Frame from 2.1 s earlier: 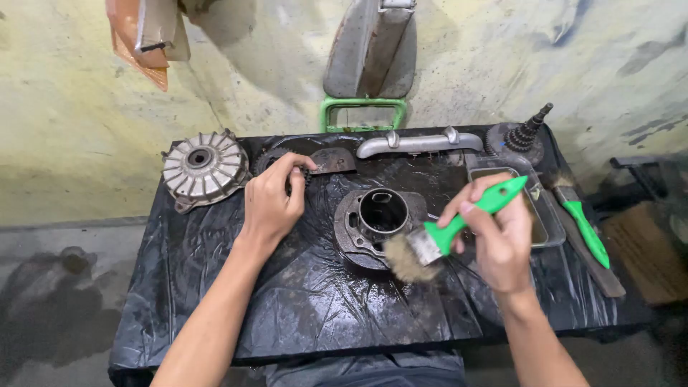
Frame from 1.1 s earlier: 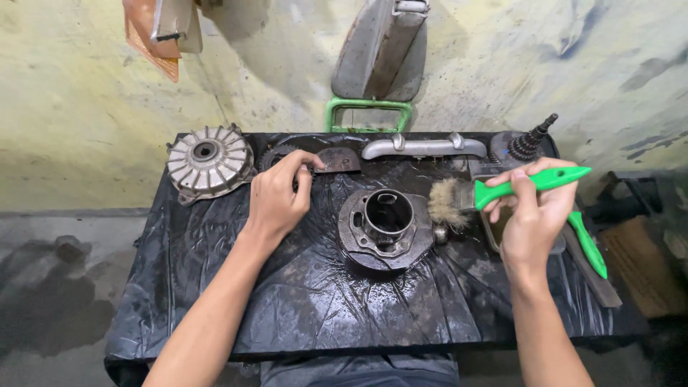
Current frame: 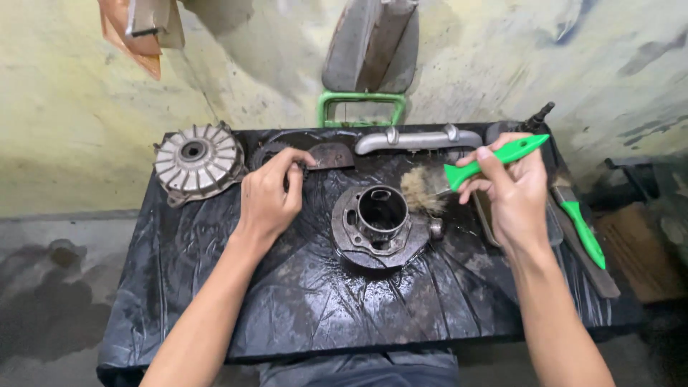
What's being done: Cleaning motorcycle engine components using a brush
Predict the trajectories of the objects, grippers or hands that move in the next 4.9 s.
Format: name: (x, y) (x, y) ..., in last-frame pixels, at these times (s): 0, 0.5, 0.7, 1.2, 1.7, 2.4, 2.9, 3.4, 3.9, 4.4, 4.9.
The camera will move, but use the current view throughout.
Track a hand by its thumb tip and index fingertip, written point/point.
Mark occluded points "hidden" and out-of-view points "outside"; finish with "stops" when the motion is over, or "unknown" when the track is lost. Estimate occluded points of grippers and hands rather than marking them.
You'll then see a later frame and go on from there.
green-handled paintbrush with frayed bristles: (469, 172) (466, 173) (481, 227) (445, 309) (492, 288) (473, 294) (418, 307) (394, 297) (390, 299) (388, 297) (449, 284)
right hand: (480, 151)/(495, 144) (481, 157)/(496, 157) (501, 215)/(514, 210) (450, 322)/(460, 314) (499, 293)/(512, 300) (489, 309)/(503, 313) (429, 315)/(449, 315) (410, 309)/(422, 296) (401, 314)/(421, 316) (399, 309)/(419, 311) (471, 285)/(491, 286)

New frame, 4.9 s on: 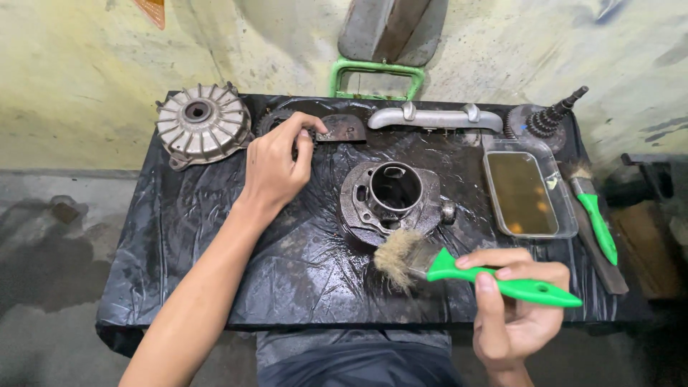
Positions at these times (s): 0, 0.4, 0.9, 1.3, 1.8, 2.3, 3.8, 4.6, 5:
green-handled paintbrush with frayed bristles: (462, 271) (480, 267) (487, 255) (470, 261) (471, 261) (478, 253) (507, 229) (491, 191) (488, 254)
right hand: (486, 273)/(507, 276) (505, 271)/(529, 274) (514, 256)/(537, 255) (500, 258)/(518, 253) (499, 257)/(514, 252) (507, 250)/(524, 244) (530, 231)/(559, 231) (512, 189)/(534, 195) (515, 256)/(540, 257)

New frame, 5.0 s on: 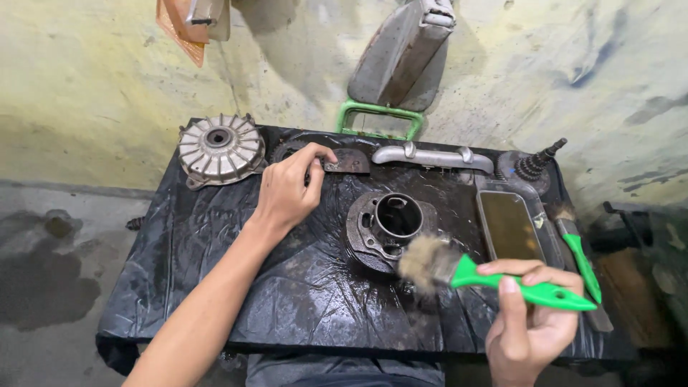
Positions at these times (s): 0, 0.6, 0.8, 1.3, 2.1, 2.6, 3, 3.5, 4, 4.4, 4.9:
green-handled paintbrush with frayed bristles: (484, 278) (496, 254) (484, 276) (479, 274) (487, 262) (512, 247) (495, 252) (488, 193) (469, 181) (470, 189) (464, 191)
right hand: (508, 281)/(530, 283) (518, 253)/(542, 257) (507, 272)/(528, 273) (502, 268)/(521, 268) (511, 257)/(531, 257) (532, 250)/(554, 258) (520, 248)/(542, 248) (503, 175)/(535, 159) (479, 156)/(482, 138) (476, 163)/(475, 142) (468, 163)/(466, 146)

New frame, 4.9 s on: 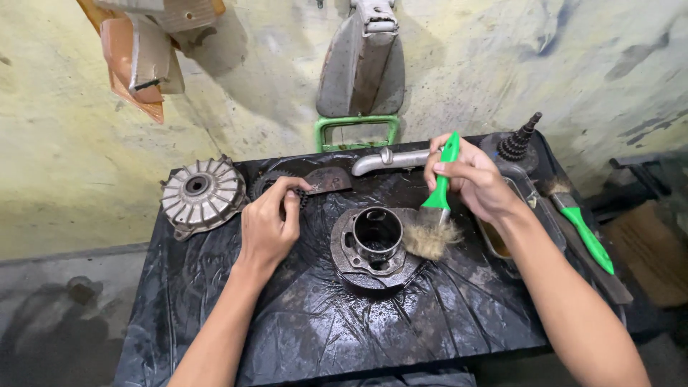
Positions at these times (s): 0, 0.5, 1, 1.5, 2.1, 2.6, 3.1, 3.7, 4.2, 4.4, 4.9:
green-handled paintbrush with frayed bristles: (440, 191) (451, 187) (441, 196) (433, 205) (436, 176) (438, 180) (365, 176) (341, 186) (338, 198) (336, 223) (341, 225)
left hand: (290, 192)/(308, 192) (288, 192)/(308, 193) (290, 194)/(307, 193) (290, 194)/(309, 192) (291, 194)/(309, 191) (289, 194)/(307, 190) (288, 192)/(306, 188) (283, 193)/(294, 179) stops
right hand: (437, 163)/(433, 146) (458, 155)/(442, 138) (434, 173)/(435, 154) (423, 173)/(420, 163) (438, 145)/(444, 138) (438, 144)/(441, 144) (373, 142)/(378, 136) (331, 161)/(339, 144) (332, 172)/(339, 160) (321, 208)/(327, 195) (330, 213)/(334, 202)

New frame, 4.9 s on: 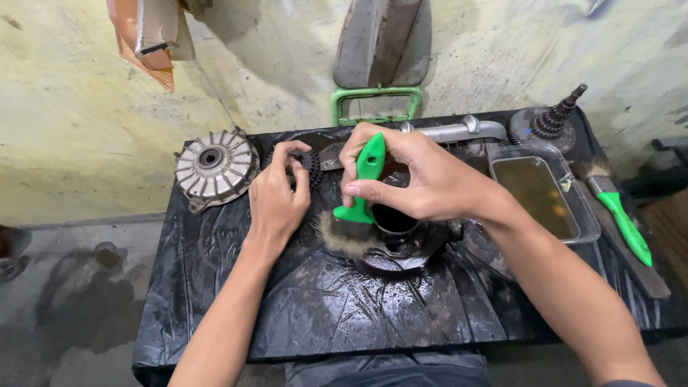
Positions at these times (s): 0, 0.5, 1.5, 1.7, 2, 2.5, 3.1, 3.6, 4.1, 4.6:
green-handled paintbrush with frayed bristles: (359, 202) (432, 216) (445, 205) (449, 210) (454, 170) (458, 182) (456, 173) (457, 185) (453, 149) (461, 173)
right hand: (347, 189)/(353, 177) (411, 209)/(413, 201) (452, 208)/(440, 200) (459, 213)/(443, 209) (456, 167)/(451, 165) (458, 173)/(453, 172) (457, 159)/(451, 154) (461, 177)/(450, 167) (453, 137)/(451, 130) (462, 157)/(456, 151)

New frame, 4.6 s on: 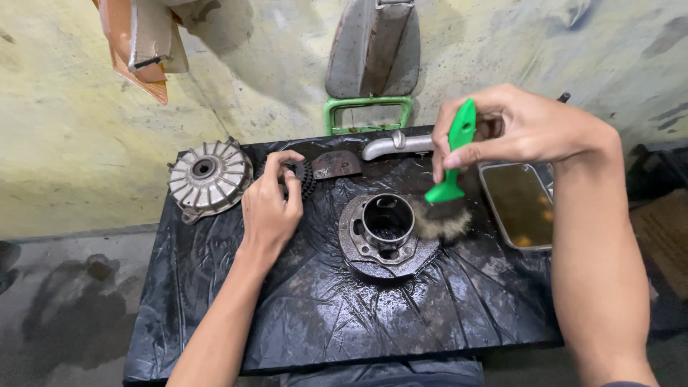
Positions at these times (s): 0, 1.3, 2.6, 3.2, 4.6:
green-handled paintbrush with frayed bristles: (449, 181) (445, 165) (446, 164) (440, 177) (444, 153)
right hand: (450, 165)/(444, 159) (440, 152)/(438, 145) (437, 152)/(438, 144) (429, 159)/(427, 146) (436, 122)/(452, 99)

